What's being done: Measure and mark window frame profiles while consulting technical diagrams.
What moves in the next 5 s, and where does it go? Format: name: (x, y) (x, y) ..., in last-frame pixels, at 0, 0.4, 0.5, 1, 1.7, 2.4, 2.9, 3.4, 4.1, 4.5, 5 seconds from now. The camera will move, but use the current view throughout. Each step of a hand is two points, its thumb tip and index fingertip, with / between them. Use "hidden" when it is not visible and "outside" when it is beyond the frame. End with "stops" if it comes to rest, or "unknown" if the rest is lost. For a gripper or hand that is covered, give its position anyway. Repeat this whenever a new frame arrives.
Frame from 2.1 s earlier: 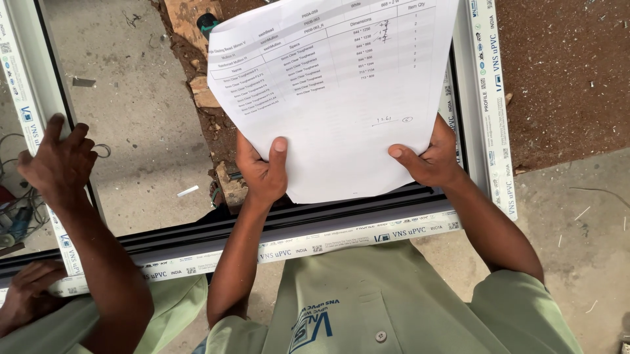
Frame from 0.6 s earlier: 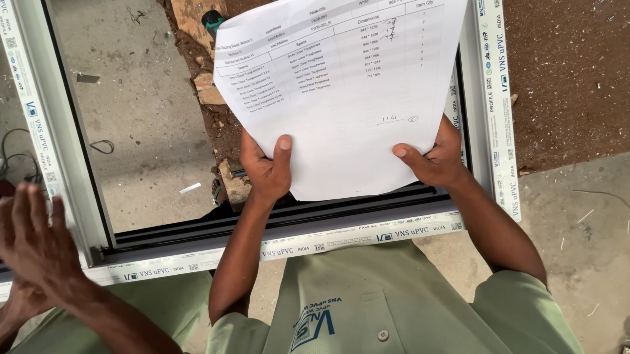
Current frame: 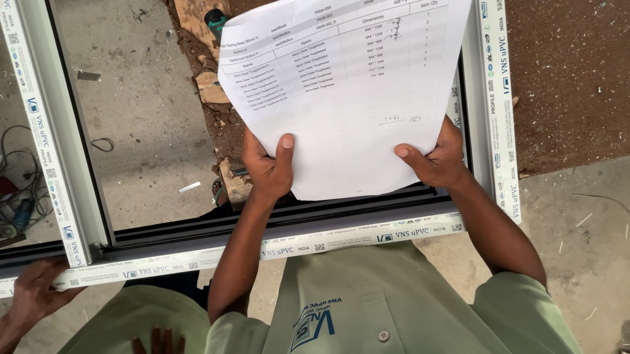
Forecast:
printed paper sheets: (342, 95) (342, 94) (343, 95) (350, 92) (347, 93) (340, 95) (343, 97) (349, 89) (357, 113) stops
left hand: (287, 136)/(271, 107) (288, 136)/(273, 107) (288, 135)/(273, 107) (289, 134)/(273, 106) (289, 133)/(270, 103) (288, 135)/(269, 106) (289, 140)/(270, 113) (291, 109)/(270, 87) (309, 134)/(294, 109) (318, 140)/(306, 115) (311, 164)/(297, 136)
right hand: (399, 147)/(407, 115) (400, 146)/(407, 114) (400, 146)/(408, 114) (400, 145)/(407, 112) (400, 140)/(407, 107) (399, 145)/(406, 111) (400, 144)/(407, 114) (382, 109)/(387, 85) (382, 119)/(407, 93) (382, 114)/(404, 93) (378, 117)/(395, 87)

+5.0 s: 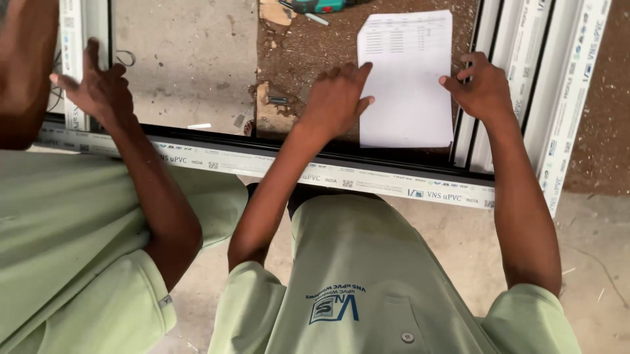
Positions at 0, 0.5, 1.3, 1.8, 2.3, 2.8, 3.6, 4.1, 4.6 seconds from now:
left hand: (369, 102)/(365, 68) (287, 257)/(286, 252) (274, 300)/(270, 296) (239, 336)/(238, 330) (190, 342)/(193, 332) outside unknown
right hand: (441, 82)/(467, 58) (407, 104)/(426, 76) (382, 119)/(393, 98) unknown

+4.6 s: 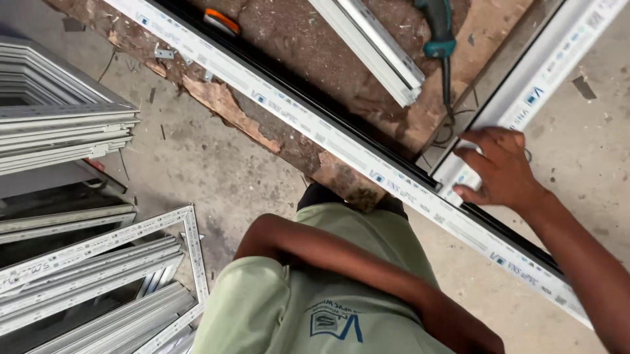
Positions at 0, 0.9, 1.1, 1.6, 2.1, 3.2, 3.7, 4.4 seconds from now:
orange and white tape measure: (222, 22) (235, 53) (240, 37) (463, 261) outside outside outside outside
right hand: (449, 184)/(455, 153) (450, 187)/(462, 167) (451, 185)/(464, 163) (440, 266)/(458, 242) outside outside outside outside

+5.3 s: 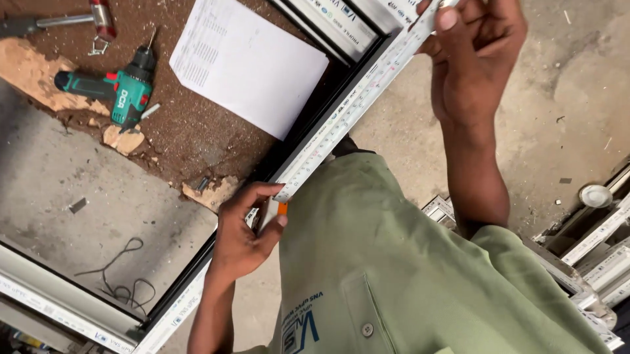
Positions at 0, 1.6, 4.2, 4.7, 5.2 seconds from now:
orange and white tape measure: (273, 211) outside hidden hidden hidden
left hand: (280, 217)/(281, 191) outside outside outside outside

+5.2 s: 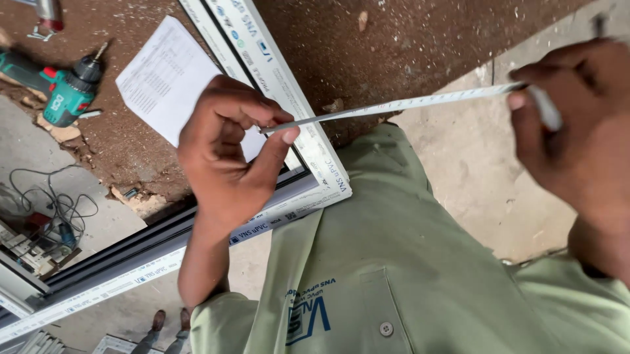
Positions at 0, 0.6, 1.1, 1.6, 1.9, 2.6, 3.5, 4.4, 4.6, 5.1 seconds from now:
orange and white tape measure: (541, 106) (389, 208) (388, 266) (429, 306) (506, 272) outside outside outside outside (586, 212)
left hand: (294, 129)/(270, 124) (266, 187)/(242, 169) (299, 236)/(289, 232) (393, 273)/(391, 271) (500, 227)/(495, 223) outside outside outside outside (599, 218)/(577, 223)
right hand: (498, 97)/(502, 90) (399, 176)/(397, 184) (387, 234)/(387, 241) (428, 267)/(421, 271) (495, 236)/(485, 241) outside outside outside outside (562, 196)/(550, 197)

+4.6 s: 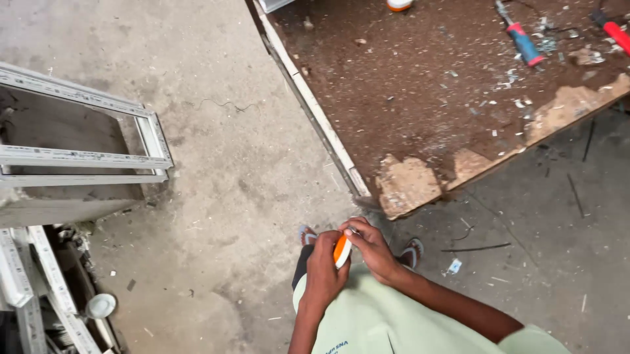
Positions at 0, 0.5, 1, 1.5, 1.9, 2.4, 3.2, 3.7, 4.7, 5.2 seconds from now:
orange and white tape measure: (342, 250) (243, 146) outside outside outside outside outside outside outside outside
left hand: (346, 251)/(339, 229) (239, 151)/(238, 126) outside outside outside outside outside outside outside outside
right hand: (346, 232)/(340, 229) (256, 134)/(253, 134) outside outside outside outside outside outside outside outside

